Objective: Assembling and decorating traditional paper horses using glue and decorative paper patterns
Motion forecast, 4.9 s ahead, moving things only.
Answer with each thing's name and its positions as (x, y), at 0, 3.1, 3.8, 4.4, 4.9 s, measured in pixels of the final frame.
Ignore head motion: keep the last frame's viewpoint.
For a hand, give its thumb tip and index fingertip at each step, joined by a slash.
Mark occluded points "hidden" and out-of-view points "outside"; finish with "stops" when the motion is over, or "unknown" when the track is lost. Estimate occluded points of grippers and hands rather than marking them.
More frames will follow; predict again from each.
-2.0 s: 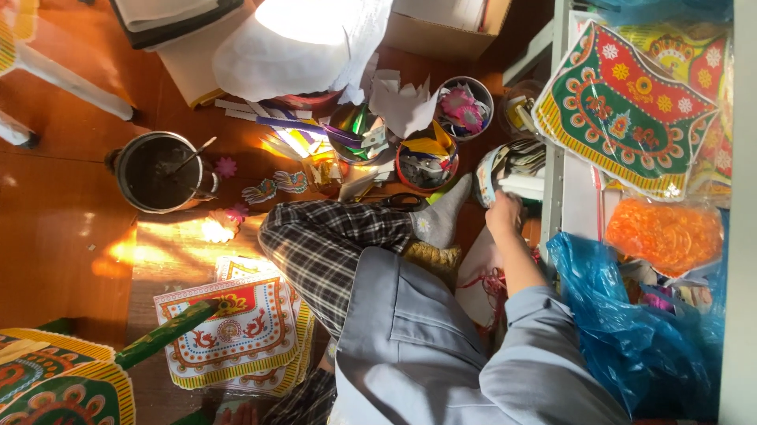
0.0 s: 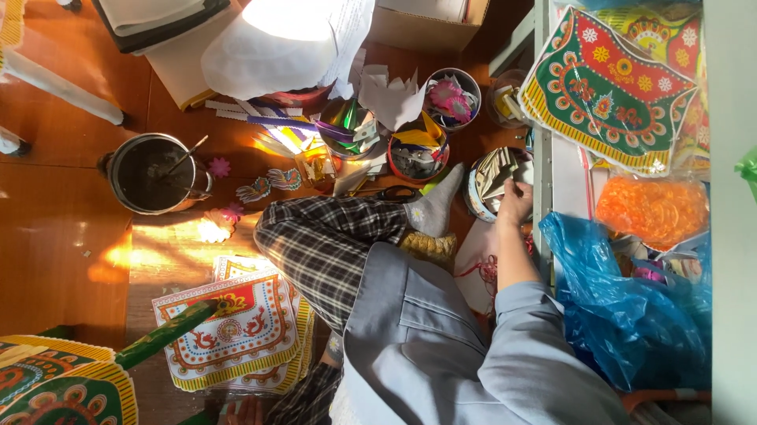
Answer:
right hand: (509, 180)/(513, 183) (515, 190)/(519, 187) (508, 188)/(508, 187) (513, 189)/(511, 185) (275, 242)/(271, 247)

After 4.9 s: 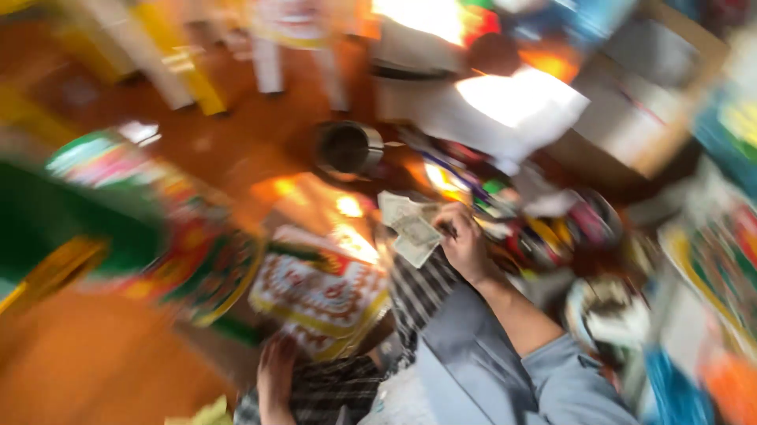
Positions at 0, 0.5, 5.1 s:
folded banknotes: (410, 227) (246, 342) outside
left hand: (294, 352)/(293, 334) (234, 363)/(214, 333) outside
right hand: (444, 226)/(438, 228) (274, 333)/(265, 331) unknown

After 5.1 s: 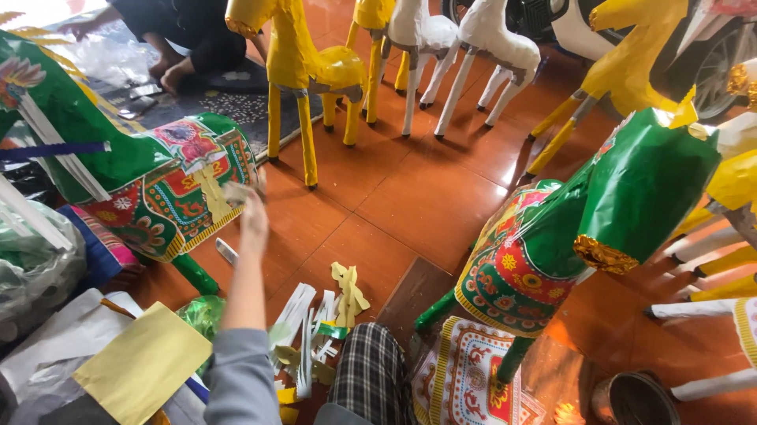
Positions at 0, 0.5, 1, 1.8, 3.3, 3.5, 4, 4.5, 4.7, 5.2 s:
green decorated paper horse: (562, 230) (562, 230) (562, 230) (562, 230) (580, 253) (556, 261) (515, 264) (568, 262) (562, 259) (564, 246)
folded banknotes: (240, 192) (439, 372) (496, 424) hidden hidden hidden hidden hidden hidden hidden
left hand: (260, 200)/(257, 192) (432, 365)/(434, 377) outside/(491, 423) (437, 419)/(440, 419) (599, 201)/(566, 169) (511, 225)/(506, 201) (429, 325)/(425, 297) (436, 325)/(438, 303) (435, 318)/(435, 288) (456, 273)/(455, 262)

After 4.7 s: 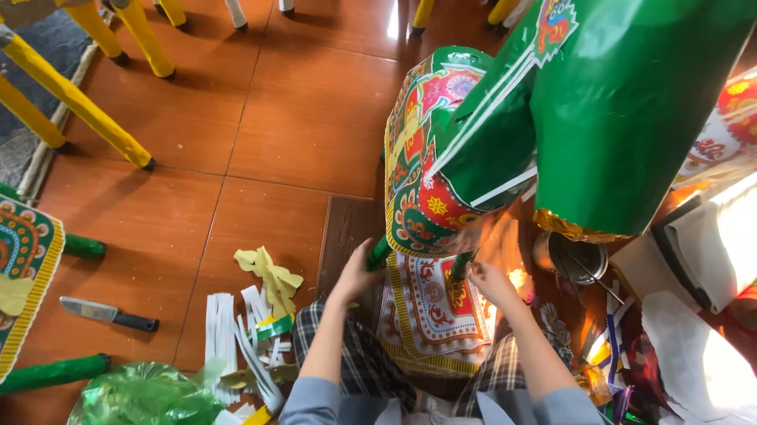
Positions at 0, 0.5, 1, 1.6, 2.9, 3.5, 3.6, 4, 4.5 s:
green decorated paper horse: (491, 148) (493, 138) (499, 130) (451, 146) (451, 146) (470, 146) (474, 155) (455, 170) (468, 175)
left hand: (385, 268)/(373, 234) (388, 206)/(381, 190) (389, 210)/(381, 196) (365, 311)/(366, 298) (389, 321)/(390, 311) (395, 260)/(386, 243) (396, 263)/(387, 247) (383, 271)/(370, 255) (567, 272)/(552, 216)
right hand: (462, 280)/(469, 269) (385, 268)/(388, 233) (398, 218)/(409, 195) (500, 336)/(493, 327) (480, 273)/(485, 250) (460, 257)/(470, 245) (461, 261)/(472, 252) (459, 271)/(474, 249) (456, 269)/(467, 253)

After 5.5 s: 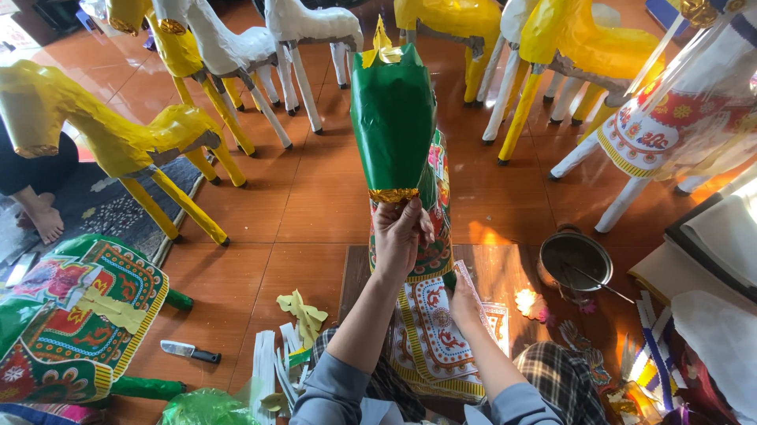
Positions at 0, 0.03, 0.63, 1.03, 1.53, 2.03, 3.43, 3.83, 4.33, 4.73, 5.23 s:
long wooden glue brush: hidden hidden hidden hidden (575, 275) (557, 286) (477, 138) (482, 151) (492, 152) (420, 111) (388, 124)
left hand: (416, 200)/(416, 194) (416, 200)/(417, 195) (417, 221)/(402, 189) (412, 212)/(413, 202) (408, 223)/(402, 195) (412, 226)/(397, 196) (381, 166)/(374, 141) (382, 167)/(375, 142) (381, 168)/(374, 144) (385, 174)/(393, 153) (380, 178)/(381, 156)
right hand: (444, 290)/(452, 277) (444, 289)/(452, 276) (445, 291)/(452, 276) (444, 290)/(453, 276) (554, 294)/(561, 289) (554, 298)/(562, 296) (503, 174)/(494, 164) (511, 173)/(506, 161) (511, 167)/(508, 155) (492, 94)/(470, 91) (430, 108)/(421, 103)

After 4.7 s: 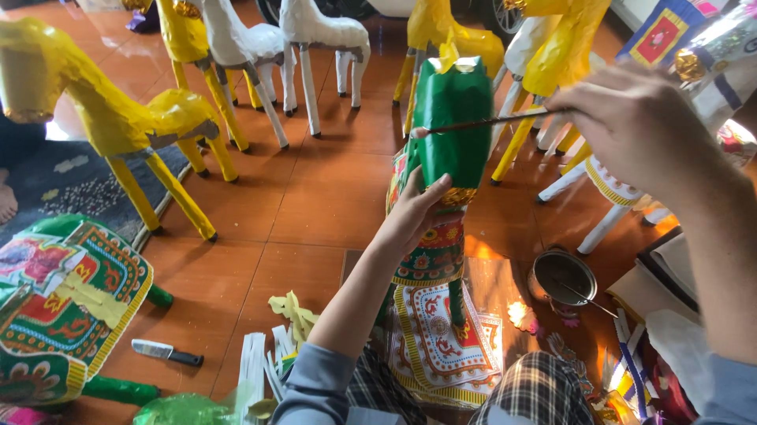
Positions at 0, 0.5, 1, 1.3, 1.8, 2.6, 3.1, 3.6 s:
long wooden glue brush: (497, 120) (475, 128) (499, 92) (521, 114) (491, 151) (618, 169) (588, 189) (504, 227)
left hand: (447, 178)/(444, 159) (443, 181)/(426, 162) (441, 181)/(434, 163) (440, 192)/(427, 165) (439, 205)/(447, 182) (421, 193)/(441, 182) (416, 181)/(445, 174) (423, 177)/(428, 174)
right hand: (574, 112)/(553, 107) (524, 116)/(518, 111) (518, 112)/(506, 100) (589, 120)/(563, 108) (492, 159)/(480, 177) (609, 171)/(599, 169) (618, 192)/(593, 185) (520, 249)/(513, 240)

